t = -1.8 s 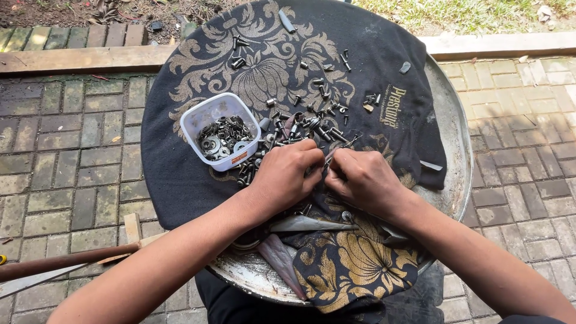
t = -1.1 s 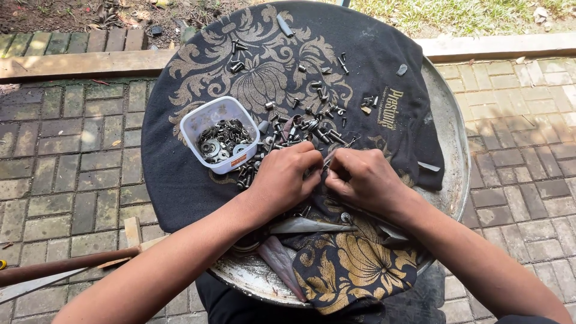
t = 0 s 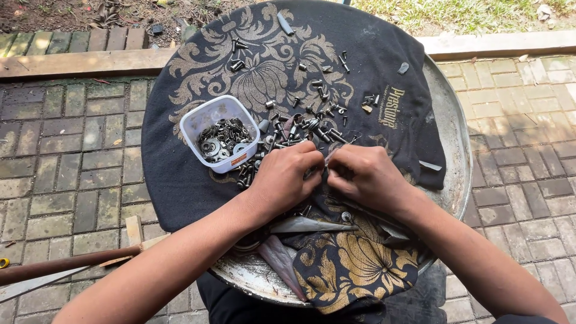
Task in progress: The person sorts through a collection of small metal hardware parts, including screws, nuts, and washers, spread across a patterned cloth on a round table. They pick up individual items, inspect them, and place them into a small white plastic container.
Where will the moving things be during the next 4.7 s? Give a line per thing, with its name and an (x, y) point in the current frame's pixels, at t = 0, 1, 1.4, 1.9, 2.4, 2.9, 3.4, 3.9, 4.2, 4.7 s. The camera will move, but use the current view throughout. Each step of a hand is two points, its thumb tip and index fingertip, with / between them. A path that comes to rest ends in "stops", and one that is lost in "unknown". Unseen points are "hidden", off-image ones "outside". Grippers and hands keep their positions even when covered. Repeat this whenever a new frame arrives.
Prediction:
thin metal hand tool: (373, 216) (373, 216) (376, 216) (377, 175) (381, 161) (368, 148) (368, 162) (367, 167) (368, 170) (367, 173)
small metal fitting: (324, 164) (321, 166) (321, 166) (320, 167) (319, 167) (315, 165) (309, 165) stops
left hand: (322, 172)/(318, 169) (318, 170)/(314, 167) (317, 170)/(315, 167) (318, 171)/(314, 166) (315, 170)/(315, 168) (315, 170)/(320, 159) (312, 168)/(320, 147) (313, 168)/(319, 146) (312, 168)/(319, 149) (313, 168)/(317, 154)
right hand: (329, 168)/(332, 169) (338, 156)/(338, 152) (343, 201)/(359, 188) (354, 162)/(346, 146) (359, 176)/(351, 153) (345, 154)/(344, 155) (345, 165)/(346, 171) (339, 172)/(346, 173) (342, 171)/(347, 175) (343, 176)/(350, 178)

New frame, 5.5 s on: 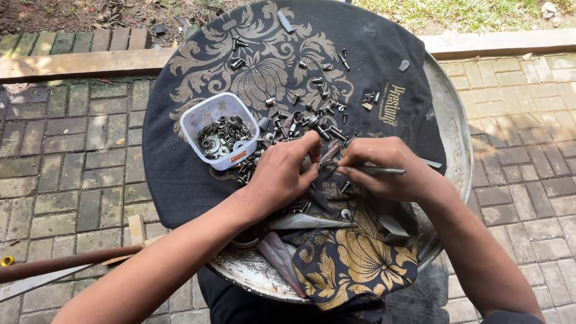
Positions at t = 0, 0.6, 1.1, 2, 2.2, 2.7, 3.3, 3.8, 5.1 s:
thin metal hand tool: (365, 168) (369, 160) (366, 160) (366, 161) (365, 162) (365, 162) (365, 160) (377, 165) (371, 179)
left hand: (312, 166)/(316, 157) (314, 168)/(315, 155) (313, 166)/(318, 156) (315, 169)/(323, 150) (316, 167)/(324, 149) (315, 161)/(321, 155) (315, 161)/(331, 148) (317, 161)/(321, 157) (315, 164)/(311, 166)
right hand: (343, 169)/(349, 173) (347, 158)/(350, 160) (346, 156)/(348, 159) (345, 158)/(347, 161) (344, 158)/(346, 161) (345, 160)/(348, 163) (346, 157)/(349, 161) (350, 167)/(357, 165) (341, 174)/(358, 176)

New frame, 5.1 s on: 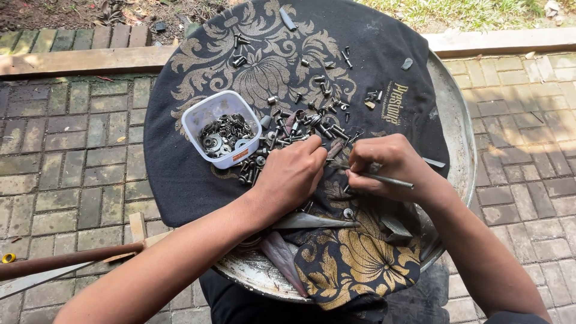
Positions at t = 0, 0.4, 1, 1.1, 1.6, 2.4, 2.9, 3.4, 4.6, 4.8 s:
thin metal hand tool: (374, 177) (374, 179) (370, 181) (375, 177) (371, 176) (370, 179) (367, 180) (370, 187) (360, 209) (360, 209)
right hand: (344, 173)/(361, 175) (341, 175)/(361, 177) (340, 177)/(359, 178) (342, 169)/(361, 172) (343, 169)/(360, 170) (340, 172)/(360, 176) (340, 176)/(360, 178) (340, 183)/(358, 183) (359, 145)/(359, 135) (361, 147)/(364, 138)

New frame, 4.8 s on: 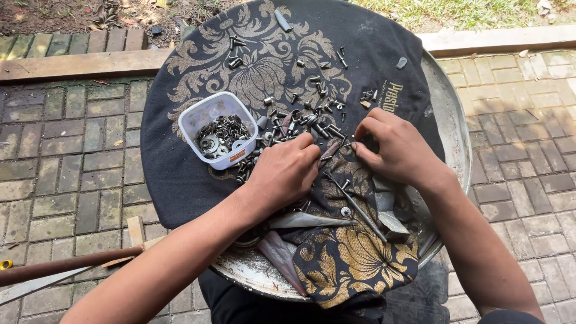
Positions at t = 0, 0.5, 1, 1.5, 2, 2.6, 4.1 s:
thin dark screw: (348, 143) (348, 143) (346, 140) (327, 160) (327, 158) (327, 159) hidden
right hand: (357, 146)/(360, 137) (357, 139)/(346, 133) (354, 145)/(355, 139) (339, 170)/(334, 165) (338, 165)/(335, 160) (333, 164)/(334, 162) (329, 164)/(332, 163)

